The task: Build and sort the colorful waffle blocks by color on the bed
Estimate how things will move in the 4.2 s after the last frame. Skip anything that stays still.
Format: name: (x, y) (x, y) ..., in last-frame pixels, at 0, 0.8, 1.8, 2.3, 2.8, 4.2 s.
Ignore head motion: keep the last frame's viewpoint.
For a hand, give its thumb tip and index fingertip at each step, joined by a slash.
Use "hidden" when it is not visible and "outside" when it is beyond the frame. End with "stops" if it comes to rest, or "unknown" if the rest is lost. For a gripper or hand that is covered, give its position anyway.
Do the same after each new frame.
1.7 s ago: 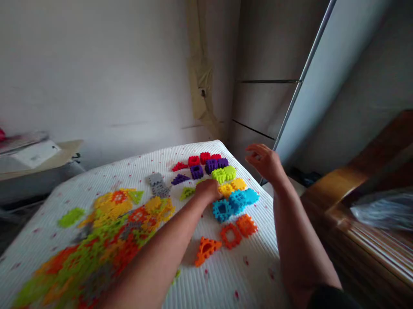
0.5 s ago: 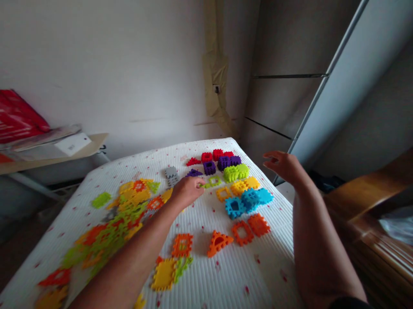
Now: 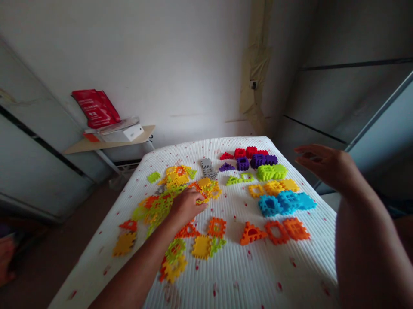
yellow square frame block: hidden (225, 197) (226, 198) (252, 182) (261, 187) (261, 188)
left hand: (205, 204)/(203, 202) (219, 204)/(224, 195) (218, 207)/(216, 196) (250, 193)/(242, 182) (258, 198)/(250, 184) (199, 188)/(202, 182)
right hand: (298, 160)/(295, 152) (306, 159)/(301, 153) (306, 159)/(301, 153) (305, 159)/(301, 153) (307, 158)/(301, 152) (302, 159)/(296, 154)

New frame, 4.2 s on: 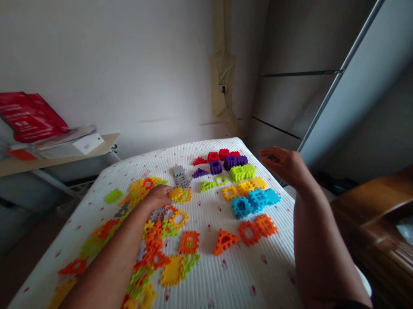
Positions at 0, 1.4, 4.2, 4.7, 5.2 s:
solid yellow square block: (176, 194) (208, 193) (257, 184) stops
left hand: (170, 201)/(174, 193) (204, 200)/(206, 187) (132, 246)/(135, 241) (175, 232)/(176, 224) (180, 226)/(181, 222)
right hand: (262, 160)/(258, 155) (214, 201)/(204, 188) unknown

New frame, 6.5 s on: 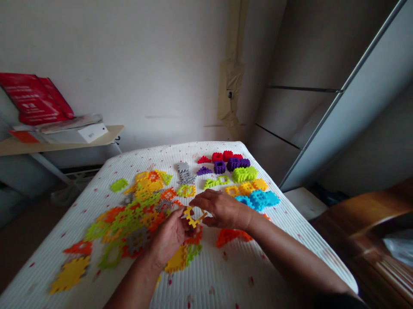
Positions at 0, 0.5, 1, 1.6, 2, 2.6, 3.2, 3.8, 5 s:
yellow block with round hole: (194, 215) (231, 183) (233, 186) (233, 189) stops
yellow open frame block: (187, 191) (187, 191) (187, 191) (187, 191) (187, 191) (187, 191) (186, 195) (185, 199) (195, 215)
left hand: (186, 209)/(191, 212) (167, 226)/(174, 228) (192, 216)/(196, 215) (224, 203)/(227, 192) (227, 205)/(232, 194) (187, 197)/(192, 191) (189, 194)/(190, 198) (181, 204)/(183, 206) (191, 213)/(190, 201)
right hand: (206, 218)/(191, 205) (237, 190)/(228, 179) (241, 191)/(231, 180) (240, 195)/(230, 184) (239, 195)/(229, 183) (237, 175)/(232, 165) (241, 176)/(237, 166) (236, 178)/(231, 168) (205, 217)/(188, 209)

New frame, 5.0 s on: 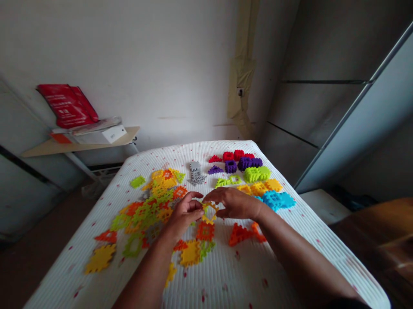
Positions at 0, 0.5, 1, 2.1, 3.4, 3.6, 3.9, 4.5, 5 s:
yellow open frame block: (208, 212) (213, 221) (251, 180) (246, 189) stops
left hand: (205, 211)/(203, 199) (208, 210)/(206, 197) (203, 202)/(202, 192) (204, 204)/(204, 196) (188, 195)/(194, 183) (202, 197)/(201, 181) (207, 196)/(203, 182) (197, 187)/(202, 180) (195, 187)/(196, 184)
right hand: (218, 215)/(202, 206) (223, 223)/(206, 212) (255, 186)/(245, 174) (253, 190)/(244, 179) (193, 289)/(201, 291) (193, 289)/(201, 289) stops

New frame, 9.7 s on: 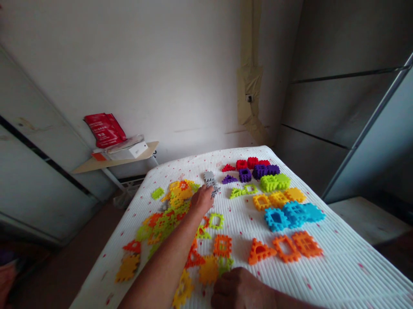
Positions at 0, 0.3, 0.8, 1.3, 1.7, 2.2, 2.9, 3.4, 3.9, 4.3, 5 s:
yellow lattice waffle block: hidden hidden hidden (174, 207) (174, 209) (187, 219) (206, 243) (217, 250) (281, 188) (283, 190) (280, 194)
left hand: (211, 197)/(213, 192) (211, 198)/(213, 193) (156, 213)/(162, 208) (173, 207)/(176, 203) (170, 210)/(173, 208) (180, 225)/(181, 215) (193, 248)/(201, 249) (203, 256)/(211, 257) (203, 251)/(209, 247) (205, 251)/(211, 248) (207, 250)/(212, 247)
right hand: outside outside outside (214, 304)/outside (214, 308)/(224, 308) (214, 308)/(223, 306) (218, 265)/(213, 248) (220, 273)/(212, 241) (285, 198)/(272, 182) (292, 195)/(278, 185) (292, 200)/(275, 189)

